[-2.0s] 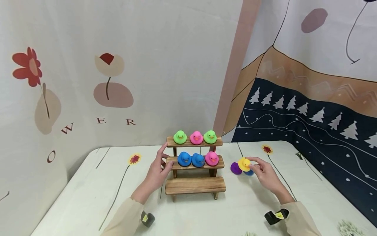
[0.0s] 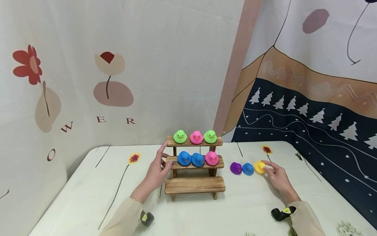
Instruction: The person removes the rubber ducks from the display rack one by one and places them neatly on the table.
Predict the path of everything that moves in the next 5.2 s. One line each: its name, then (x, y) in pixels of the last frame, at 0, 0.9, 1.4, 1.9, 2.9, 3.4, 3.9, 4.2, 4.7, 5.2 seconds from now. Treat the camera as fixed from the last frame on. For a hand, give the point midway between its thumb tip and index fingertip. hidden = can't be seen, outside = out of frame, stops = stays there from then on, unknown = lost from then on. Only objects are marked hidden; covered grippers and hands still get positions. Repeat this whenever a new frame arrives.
right hand: (259, 165) (258, 165) (258, 164) (254, 159) (230, 158) (217, 155) (212, 153) (210, 154) (206, 155) (206, 155)

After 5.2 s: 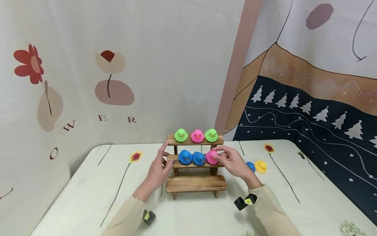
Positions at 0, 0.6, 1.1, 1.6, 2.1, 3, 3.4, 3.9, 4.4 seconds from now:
pink rubber duck: (212, 158) (215, 159) (217, 161) (220, 162) (222, 163) (231, 165) (234, 169) (237, 171) (239, 176)
right hand: (207, 154) (210, 156) (213, 159) (215, 160) (218, 162) (227, 164) (230, 168) (232, 170) (234, 175)

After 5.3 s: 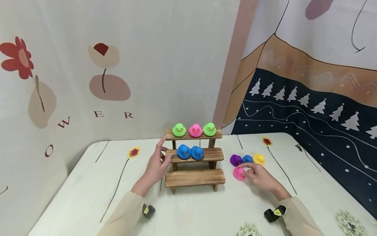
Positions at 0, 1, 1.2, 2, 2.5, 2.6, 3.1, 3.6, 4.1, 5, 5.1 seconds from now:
right hand: (235, 171) (232, 166) (229, 165) (216, 157) (210, 154) (209, 154) (203, 153) (198, 152) (195, 150) (194, 154) (194, 154)

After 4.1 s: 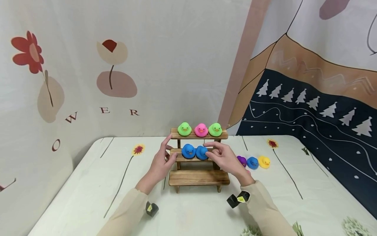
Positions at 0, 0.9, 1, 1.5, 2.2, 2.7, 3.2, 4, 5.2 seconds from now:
blue rubber duck: (202, 153) (203, 155) (203, 155) (207, 156) (214, 156) (219, 157) (226, 158) (235, 159) (248, 160)
right hand: (200, 150) (199, 154) (199, 154) (204, 154) (211, 155) (216, 155) (224, 156) (232, 158) (247, 158)

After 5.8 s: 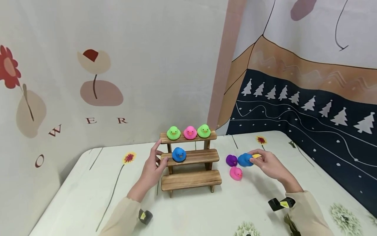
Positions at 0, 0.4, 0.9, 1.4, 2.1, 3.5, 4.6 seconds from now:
blue rubber duck: (246, 159) (249, 167) (248, 170) stops
right hand: (244, 158) (245, 164) (244, 167) (243, 169) (245, 171) (234, 163) (211, 161)

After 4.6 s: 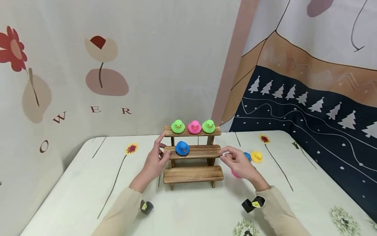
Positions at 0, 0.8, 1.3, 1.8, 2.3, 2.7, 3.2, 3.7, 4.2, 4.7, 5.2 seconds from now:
blue rubber duck: (183, 149) (183, 149) (183, 149) (183, 149) (182, 149) (182, 149) (182, 149) (185, 150) (187, 151) (191, 151) (197, 152)
right hand: (214, 157) (201, 151) (196, 149) (188, 149) (179, 147) (177, 146) (178, 147) (180, 149) (184, 149) (187, 150) (193, 150)

